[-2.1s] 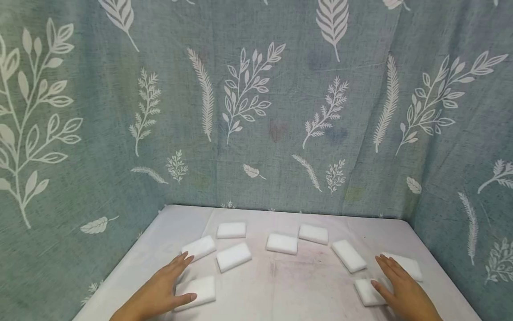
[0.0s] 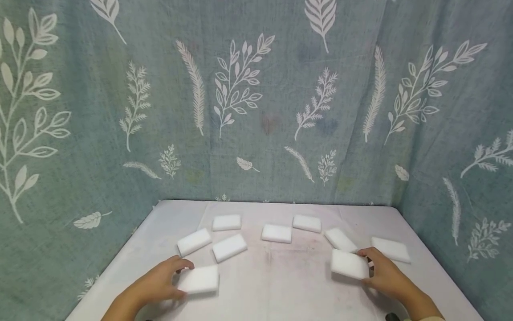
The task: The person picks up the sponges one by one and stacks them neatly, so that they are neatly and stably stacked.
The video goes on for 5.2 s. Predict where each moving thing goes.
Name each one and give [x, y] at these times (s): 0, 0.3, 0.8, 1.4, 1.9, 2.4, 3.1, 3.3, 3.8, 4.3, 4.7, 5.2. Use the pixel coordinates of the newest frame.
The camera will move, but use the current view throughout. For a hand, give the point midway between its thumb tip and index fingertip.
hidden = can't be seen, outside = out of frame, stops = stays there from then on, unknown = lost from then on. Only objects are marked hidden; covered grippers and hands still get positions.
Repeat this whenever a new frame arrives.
white rectangular sponge: [350, 265] [340, 264] [315, 260] [295, 263] [284, 263] [283, 265] [280, 270] stops
white rectangular sponge: [198, 280] [203, 274] [214, 268] [235, 259] [248, 252] [261, 250] [274, 255] [277, 256] [279, 258] stops
left hand: [183, 281] [187, 274] [197, 270] [218, 260] [230, 253] [243, 251] [256, 255] [258, 256] [261, 257] stops
right hand: [349, 268] [338, 265] [315, 261] [294, 262] [285, 262] stops

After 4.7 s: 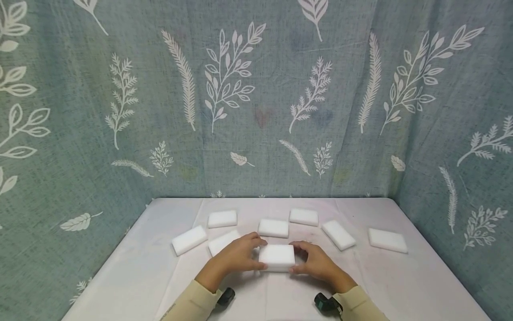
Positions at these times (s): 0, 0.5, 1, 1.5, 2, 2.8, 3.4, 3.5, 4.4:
left hand: [258, 254] [257, 255] [257, 257] [250, 254] [230, 241] [212, 245] [210, 247] [211, 245] [216, 238]

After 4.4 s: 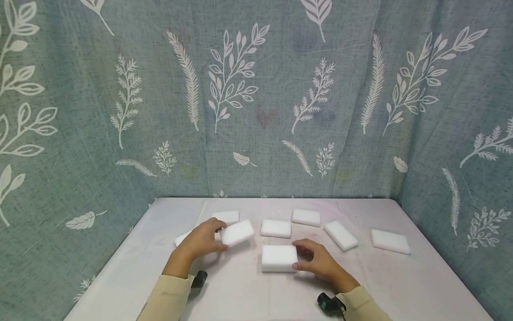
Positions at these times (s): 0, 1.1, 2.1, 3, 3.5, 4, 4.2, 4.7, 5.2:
white rectangular sponge: [237, 234] [253, 234] [269, 244] [280, 250] stops
left hand: [219, 237] [233, 236] [250, 246] [260, 252] stops

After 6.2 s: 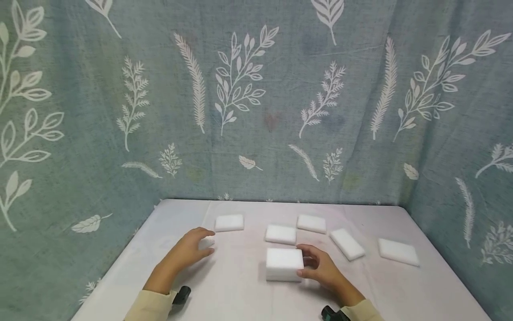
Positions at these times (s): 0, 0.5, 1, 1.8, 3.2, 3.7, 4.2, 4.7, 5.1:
white rectangular sponge: [205, 243] [205, 243] [195, 242] [217, 244] [259, 243] [266, 246] [273, 249] [279, 252] [283, 253]
left hand: [205, 241] [184, 242] [181, 245] [200, 246] [240, 245] [248, 246] [254, 249] [260, 252] [264, 253]

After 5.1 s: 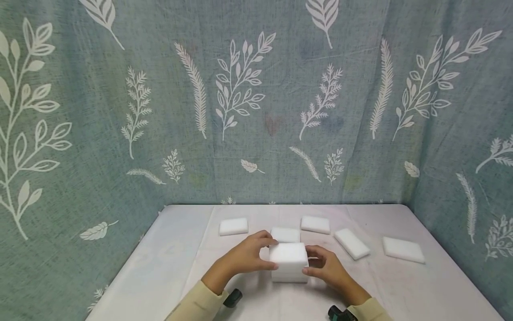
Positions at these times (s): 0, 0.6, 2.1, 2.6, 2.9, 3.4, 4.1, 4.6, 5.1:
left hand: [269, 255] [271, 256] [268, 256] [259, 244] [261, 237] [265, 232] [269, 237] stops

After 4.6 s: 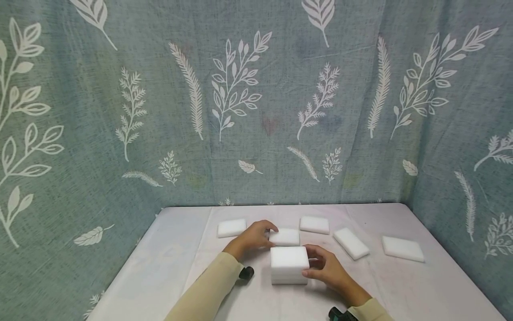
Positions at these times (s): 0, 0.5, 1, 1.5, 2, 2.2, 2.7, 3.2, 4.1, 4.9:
white rectangular sponge: [285, 237] [285, 237] [282, 235] [281, 233] [283, 235] [284, 237] [287, 246] [289, 251] stops
left hand: [267, 239] [267, 239] [264, 237] [263, 237] [265, 237] [266, 240] [268, 249] [270, 254] stops

